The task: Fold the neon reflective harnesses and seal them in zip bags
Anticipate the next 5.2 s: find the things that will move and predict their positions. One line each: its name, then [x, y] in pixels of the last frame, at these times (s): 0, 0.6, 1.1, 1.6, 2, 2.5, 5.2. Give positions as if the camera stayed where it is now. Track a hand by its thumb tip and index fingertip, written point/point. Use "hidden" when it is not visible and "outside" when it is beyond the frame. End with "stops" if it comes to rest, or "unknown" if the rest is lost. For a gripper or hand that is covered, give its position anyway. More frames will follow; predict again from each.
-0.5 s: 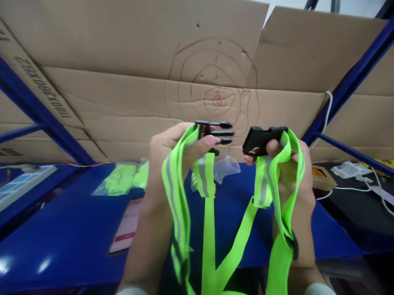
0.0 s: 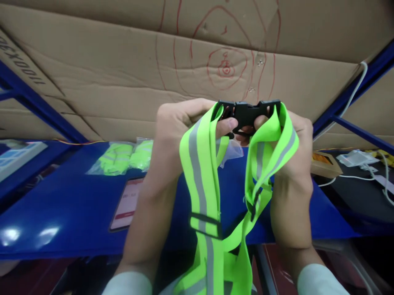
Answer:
neon reflective harness: [231, 193] [201, 181] [230, 183] [236, 189] [244, 177] [233, 180] [225, 183]
left hand: [240, 122]/[236, 122] [217, 110]/[210, 100] [223, 128]/[233, 109] [243, 156]/[250, 142] [252, 147]/[251, 140] [241, 139]/[237, 133] [243, 153]/[249, 137]
right hand: [254, 126]/[254, 125] [280, 110]/[263, 98] [255, 117]/[251, 125] unknown

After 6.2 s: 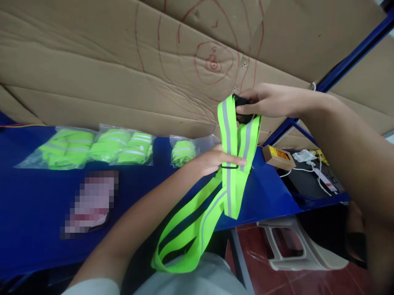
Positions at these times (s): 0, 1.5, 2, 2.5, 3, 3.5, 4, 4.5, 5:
neon reflective harness: [227, 182] [256, 157] [249, 169] [199, 181] [210, 186] [211, 185] [205, 186] [209, 181] [212, 181]
left hand: [250, 166]/[248, 156] [259, 167]/[256, 160] [243, 197]/[241, 189] unknown
right hand: [233, 117]/[236, 118] [286, 76]/[277, 77] unknown

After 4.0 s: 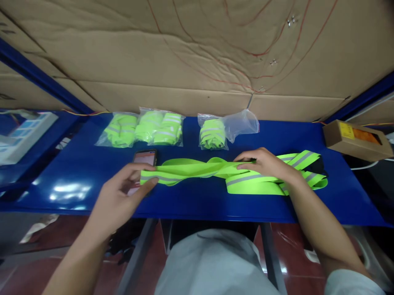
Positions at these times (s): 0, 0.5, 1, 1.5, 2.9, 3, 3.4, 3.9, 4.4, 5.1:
neon reflective harness: [234, 174] [239, 168] [242, 168] [239, 168] [230, 165] [229, 166] [226, 166] [217, 162] [210, 162] [216, 167]
left hand: [158, 179]/[152, 171] [163, 176]/[164, 173] [177, 185]/[178, 183] [182, 182]/[188, 162] [177, 150]/[178, 146] [175, 149]/[177, 143] [170, 153]/[170, 149] [238, 194]/[241, 173] [216, 161]/[220, 156] [214, 164]/[221, 163]
right hand: [237, 168]/[233, 164] [246, 161]/[235, 154] [226, 174]/[222, 174] [241, 162]/[234, 151] [223, 176]/[229, 173] [221, 179]/[227, 175] [234, 176]/[228, 174] [294, 155]/[288, 144] [319, 162]/[312, 161] [316, 170]/[328, 172]

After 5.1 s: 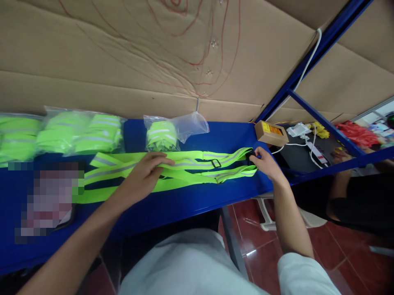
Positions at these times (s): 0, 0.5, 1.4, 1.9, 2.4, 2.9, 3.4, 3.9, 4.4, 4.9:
neon reflective harness: [167, 170] [172, 173] [175, 168] [177, 166] [176, 167] [176, 168] [169, 167] [171, 167] [171, 165] [181, 163]
left hand: [163, 166]/[173, 165] [213, 187]/[218, 173] [232, 176]/[231, 160] [225, 169]/[226, 158] [220, 168]/[221, 157] [221, 170]/[224, 159] [214, 165]/[217, 154] [214, 167]/[219, 157] [215, 165]/[216, 153] [215, 163]/[211, 151]
right hand: [250, 157]/[257, 157] [252, 162]/[256, 161] [250, 167]/[253, 158] [252, 157]/[249, 163] [252, 154]/[250, 162] [249, 154]/[250, 162] [250, 156]/[252, 157] [238, 161]/[243, 161] [242, 154]/[244, 157] [250, 158]/[255, 157]

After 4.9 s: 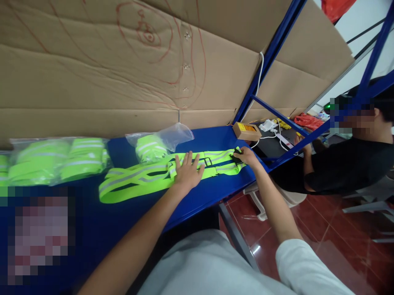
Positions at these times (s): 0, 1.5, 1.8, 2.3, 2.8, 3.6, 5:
neon reflective harness: [172, 171] [173, 177] [177, 178] [177, 178] [185, 177] [184, 175] [181, 181]
right hand: [234, 154]/[238, 153] [213, 157]/[212, 152] [212, 160]/[220, 154] [208, 161]/[205, 152] [210, 163]/[209, 151] [209, 163]/[211, 152] [203, 159]/[206, 159]

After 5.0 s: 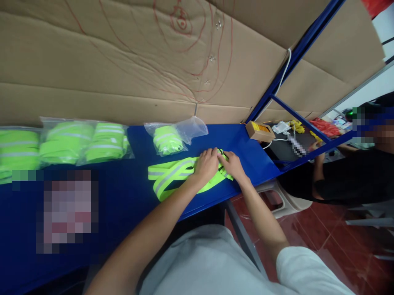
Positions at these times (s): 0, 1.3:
neon reflective harness: [194, 174] [205, 161]
left hand: [216, 156]/[216, 148] [211, 150]/[213, 138]
right hand: [217, 154]/[219, 155] [225, 142]/[219, 146]

